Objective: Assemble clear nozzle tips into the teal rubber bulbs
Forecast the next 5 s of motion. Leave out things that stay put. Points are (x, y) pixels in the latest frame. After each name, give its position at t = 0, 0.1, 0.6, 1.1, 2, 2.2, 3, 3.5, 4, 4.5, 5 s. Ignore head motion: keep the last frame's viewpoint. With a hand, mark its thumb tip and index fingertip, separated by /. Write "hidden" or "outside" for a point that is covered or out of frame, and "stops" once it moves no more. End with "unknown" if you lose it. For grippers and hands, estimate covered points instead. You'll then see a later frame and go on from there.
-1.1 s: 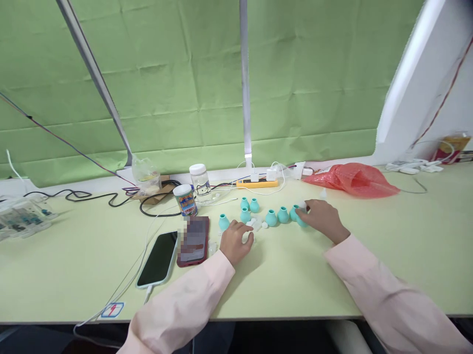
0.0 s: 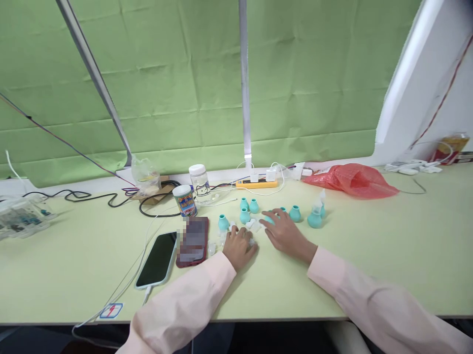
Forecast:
left hand: (257, 246)/(254, 237) (257, 246)/(254, 236) (251, 234)/(255, 234) (248, 233)/(253, 230) (252, 232)/(253, 229) (253, 231)/(254, 228) (252, 231)/(254, 229) (253, 232)/(256, 230) (255, 240)/(258, 229) stops
right hand: (272, 229)/(261, 221) (269, 236)/(253, 227) (263, 231)/(254, 230) (260, 234)/(256, 235) (257, 241)/(253, 228) (257, 241)/(255, 230) (257, 240)/(258, 229) (257, 241)/(258, 230) (257, 240)/(258, 228) (257, 240)/(256, 229) (256, 238)/(252, 229)

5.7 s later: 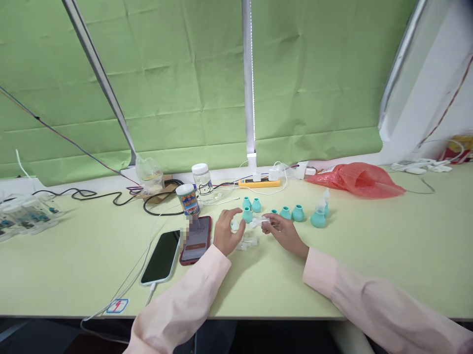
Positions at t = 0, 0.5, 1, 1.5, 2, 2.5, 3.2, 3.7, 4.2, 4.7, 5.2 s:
teal rubber bulb: (228, 223) (230, 224) (243, 225) (244, 227) (244, 232) (244, 237) (247, 239) (248, 239) (248, 235) (246, 233) (244, 232)
clear nozzle base: (258, 222) (258, 224) (260, 221) (259, 223) (258, 233) (255, 237) (257, 240) (257, 240) (262, 234) (260, 229) (255, 227)
left hand: (243, 221)/(243, 211) (228, 223)/(229, 218) (249, 227)/(250, 218) (255, 231)/(255, 220) (245, 221)/(248, 230) (242, 218)/(247, 231) (245, 222)/(250, 234) (248, 224)/(254, 236) (260, 241)/(259, 231) (258, 235)/(256, 228) (254, 233)/(253, 227)
right hand: (264, 224)/(262, 219) (264, 227)/(260, 221) (266, 225)/(266, 218) (264, 227)/(263, 222) (260, 237)/(263, 236) (261, 243)/(257, 240) (260, 244)/(263, 240) (259, 238)/(260, 242) (264, 232)/(268, 237) (269, 218)/(268, 220) (280, 211)/(279, 198)

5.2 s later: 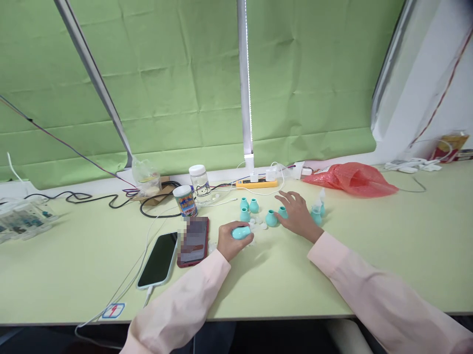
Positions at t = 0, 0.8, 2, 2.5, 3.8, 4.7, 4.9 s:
teal rubber bulb: (241, 233) (239, 230) (242, 236) (243, 239) hidden (297, 224) (297, 224)
clear nozzle base: (252, 228) (250, 224) (253, 233) (254, 235) hidden (298, 214) (298, 214)
translucent nozzle tip: (264, 226) (262, 226) (261, 232) (260, 233) (299, 207) stops
left hand: (251, 234)/(250, 228) (248, 230)/(247, 220) (255, 239)/(254, 231) (258, 240)/(257, 232) (235, 233)/(240, 230) (246, 234)/(251, 231) (252, 235)/(255, 232)
right hand: (277, 211)/(276, 199) (266, 232)/(265, 234) (265, 237)/(262, 229) (265, 234)/(262, 231) (273, 222)/(269, 215) (256, 242)/(255, 237) (257, 238)/(254, 234)

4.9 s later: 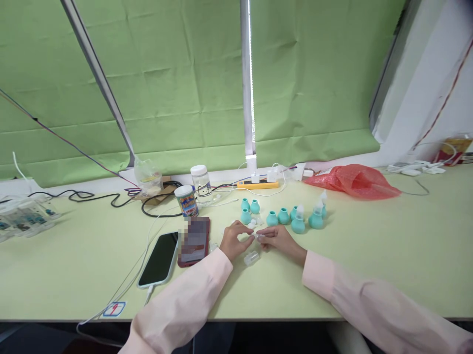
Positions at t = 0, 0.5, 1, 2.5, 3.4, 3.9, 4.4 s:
teal rubber bulb: (272, 219) (272, 219) (272, 219) (271, 221) (257, 235) (266, 231) (267, 237)
clear nozzle base: (258, 237) (259, 237) (260, 236) (250, 228) (247, 224) (254, 228) (256, 234)
left hand: (253, 236)/(256, 233) (258, 239)/(259, 235) (259, 242)/(260, 232) (253, 233)/(250, 225) (249, 227)/(244, 219) (252, 228)/(254, 223) (255, 231)/(256, 232)
right hand: (258, 239)/(255, 235) (260, 237)/(254, 235) (260, 234)/(253, 232) (266, 225)/(262, 209) (260, 243)/(255, 225) (263, 235)/(259, 225) (266, 240)/(260, 236)

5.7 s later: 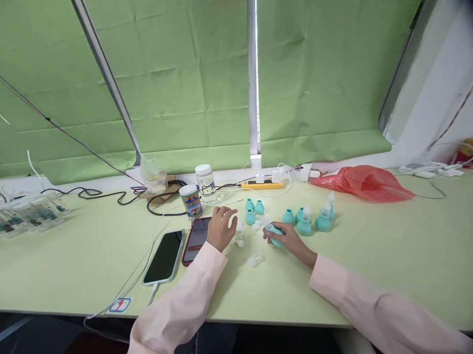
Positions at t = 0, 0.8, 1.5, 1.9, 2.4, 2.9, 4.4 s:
clear nozzle base: (265, 229) (264, 237) (264, 235) (265, 234) (265, 239) (265, 239) (261, 238)
translucent nozzle tip: (239, 227) (239, 226) (256, 228) (258, 229) (259, 235) (259, 236) (254, 235)
left hand: (238, 218)/(240, 212) (246, 225)/(246, 220) (254, 228)/(255, 226) (254, 227)/(257, 227) (257, 231)/(262, 235) (256, 233)/(263, 236) (254, 226)/(248, 240)
right hand: (267, 233)/(268, 237) (262, 244)/(265, 245) (263, 239)/(265, 239) (263, 239)/(265, 244) (263, 247)/(271, 252) (264, 248)/(272, 252) (263, 242)/(266, 242)

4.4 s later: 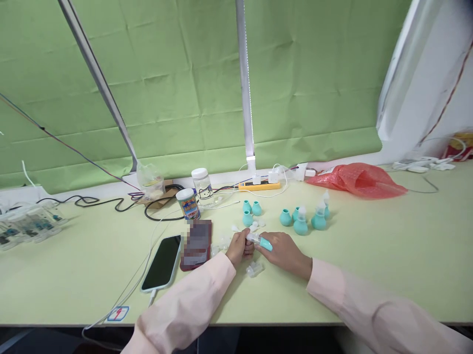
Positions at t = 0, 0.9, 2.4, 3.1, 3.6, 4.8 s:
teal rubber bulb: (266, 244) (269, 231) (270, 230) (265, 234) (266, 235) (264, 242)
clear nozzle base: (256, 240) (269, 223) (270, 222) (266, 237) (266, 242) (266, 226)
translucent nozzle tip: (250, 237) (249, 231) (236, 226) (242, 229) (243, 230) (245, 233)
left hand: (249, 228)/(244, 243) (246, 226)/(250, 240) (235, 221)/(239, 226) (241, 224)/(246, 227) (242, 226)/(247, 228) (245, 229)/(249, 230)
right hand: (258, 244)/(262, 244) (269, 230)/(269, 220) (267, 230)/(272, 216) (264, 239)/(256, 226) (264, 241)/(259, 226) (261, 242)/(257, 236)

